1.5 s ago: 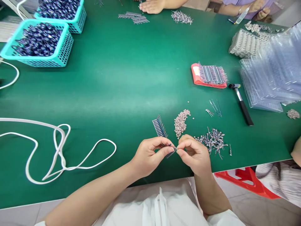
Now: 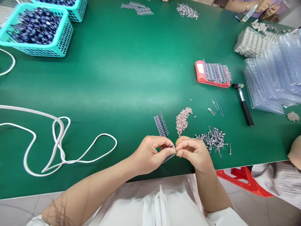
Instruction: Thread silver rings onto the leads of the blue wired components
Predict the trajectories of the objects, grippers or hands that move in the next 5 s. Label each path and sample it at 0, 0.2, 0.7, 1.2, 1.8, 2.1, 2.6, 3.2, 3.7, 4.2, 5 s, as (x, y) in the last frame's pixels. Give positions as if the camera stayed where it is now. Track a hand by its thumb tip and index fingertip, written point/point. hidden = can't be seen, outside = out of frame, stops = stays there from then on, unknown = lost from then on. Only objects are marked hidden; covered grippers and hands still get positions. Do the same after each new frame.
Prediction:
strip of blue wired components: (167, 158) (167, 158) (169, 154) (171, 153) (167, 150) (166, 147) (167, 146) (174, 151) stops
blue wired component with ring: (175, 150) (175, 151) (177, 147) (178, 147) (188, 142) hidden hidden hidden hidden hidden hidden
small silver ring: hidden hidden hidden hidden hidden hidden (178, 135) (181, 140) stops
left hand: (175, 149)/(173, 157) (175, 150)/(174, 156) (176, 148)/(175, 148) (174, 147)/(173, 150) (175, 144)/(170, 143) (173, 140)/(168, 138) (172, 139)/(170, 140) (175, 149)/(175, 150) (175, 151)/(178, 152) stops
right hand: (176, 152)/(176, 153) (176, 152)/(176, 152) (180, 148)/(179, 149) (182, 148)/(180, 149) (195, 144)/(192, 145) (188, 140)/(185, 139) (182, 137)/(180, 139) (183, 143)/(183, 142) stops

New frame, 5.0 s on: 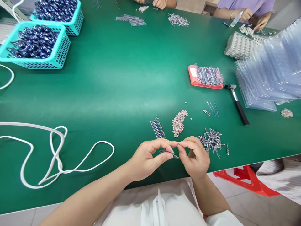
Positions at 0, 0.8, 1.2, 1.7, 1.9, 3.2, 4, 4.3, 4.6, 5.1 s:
left hand: (172, 154)/(173, 156) (172, 155)/(172, 156) (171, 155)/(173, 156) (171, 154)/(173, 155) (171, 153)/(172, 154) (171, 153)/(173, 155) (170, 154)/(173, 156) (172, 147)/(169, 147) stops

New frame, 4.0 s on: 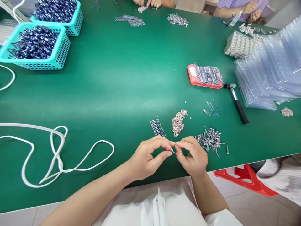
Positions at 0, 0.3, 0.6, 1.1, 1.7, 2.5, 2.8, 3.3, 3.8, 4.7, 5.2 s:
strip of blue wired components: (167, 150) (167, 151) (167, 151) (168, 151) (169, 151) (167, 155) (167, 158) (167, 159) (166, 158) (166, 159) (164, 159)
blue wired component with ring: hidden (171, 144) (172, 145) (172, 145) (172, 147) (172, 151) (172, 154) (172, 155) (172, 155) (171, 155) (172, 149)
left hand: (170, 153)/(173, 155) (171, 146)/(168, 146) (172, 146)/(168, 145) (172, 147)/(169, 147) (172, 149)/(172, 148) (170, 150)/(171, 154) (169, 153)/(171, 157) (170, 153)/(170, 159) (170, 153)/(171, 159) (170, 153)/(172, 160) (170, 149)/(169, 148)
right hand: (178, 147)/(176, 145) (179, 149)/(179, 149) (178, 148)/(177, 148) (177, 148)/(177, 148) (176, 149)/(176, 148) (174, 155)/(175, 152) (174, 159)/(175, 155) (174, 159)/(175, 155) (174, 158)/(174, 155) (173, 159)/(173, 156) (178, 150)/(174, 148)

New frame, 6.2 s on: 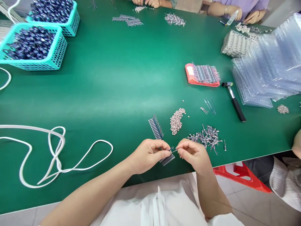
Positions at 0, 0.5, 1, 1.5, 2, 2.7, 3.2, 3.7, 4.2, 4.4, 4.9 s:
strip of blue wired components: (166, 158) (160, 143) (160, 143) (160, 142) (160, 142) (160, 142) (160, 141) (160, 142) (167, 148) (169, 151) (169, 153)
blue wired component with ring: (175, 151) (188, 138) hidden hidden hidden hidden hidden hidden hidden hidden hidden
left hand: (171, 153)/(169, 156) (163, 136)/(161, 139) (162, 136)/(161, 138) (163, 136)/(161, 138) (163, 135)/(161, 137) (164, 136)/(162, 137) (164, 136)/(161, 138) (164, 136)/(162, 137) (168, 146)/(168, 147) (169, 151)/(171, 152) (168, 152)/(171, 152)
right hand: (179, 149)/(178, 151) (189, 138)/(185, 135) (179, 140)/(174, 138) (183, 140)/(178, 138) (180, 140)/(175, 138) (180, 142)/(174, 138) (181, 141)/(176, 138) (177, 141)/(174, 139) (178, 143)/(175, 144) (176, 143)/(175, 144) (178, 143)/(177, 143)

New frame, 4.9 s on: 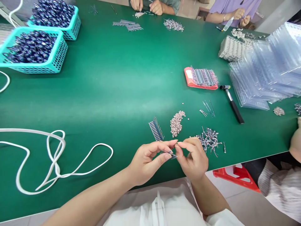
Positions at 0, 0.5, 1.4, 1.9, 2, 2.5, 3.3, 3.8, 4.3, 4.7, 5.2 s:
blue wired component with ring: hidden hidden hidden hidden hidden hidden hidden (171, 145) (171, 145) (170, 147) (172, 153)
small silver ring: (177, 143) (178, 141) (177, 143) (178, 143) (178, 143) (176, 144) (176, 144) (175, 146) (174, 147) (173, 148) hidden
left hand: (170, 155)/(172, 155) (173, 158)/(175, 160) (171, 153)/(170, 154) (171, 155)/(172, 156) (171, 155)/(173, 156) (170, 152)/(171, 153) (170, 152)/(170, 152) (172, 147)/(168, 147) (171, 147)/(168, 148) (169, 148)/(169, 150) (169, 152)/(170, 157)
right hand: (178, 146)/(178, 146) (179, 145)/(178, 144) (178, 146)/(177, 145) (179, 145)/(179, 145) (179, 145)/(179, 145) (179, 146)/(177, 144) (179, 147)/(177, 146) (177, 149)/(175, 148) (177, 149)/(174, 147) (175, 150)/(174, 150) (174, 155)/(173, 154)

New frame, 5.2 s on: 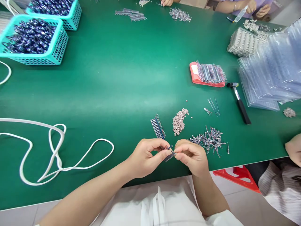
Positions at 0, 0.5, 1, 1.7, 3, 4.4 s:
strip of blue wired components: (168, 156) (167, 159) (167, 160) (169, 154) (162, 145) (171, 152)
small silver ring: hidden hidden hidden hidden (177, 135) (178, 142)
left hand: (171, 151)/(171, 156) (171, 152)/(170, 159) (171, 154)/(170, 161) (172, 152)/(172, 149) (166, 140)/(164, 142) (172, 151)/(170, 152)
right hand: (176, 155)/(175, 154) (175, 156)/(174, 156) (174, 158)/(174, 157) (179, 150)/(177, 150) (180, 137)/(176, 137) (181, 144)/(179, 144)

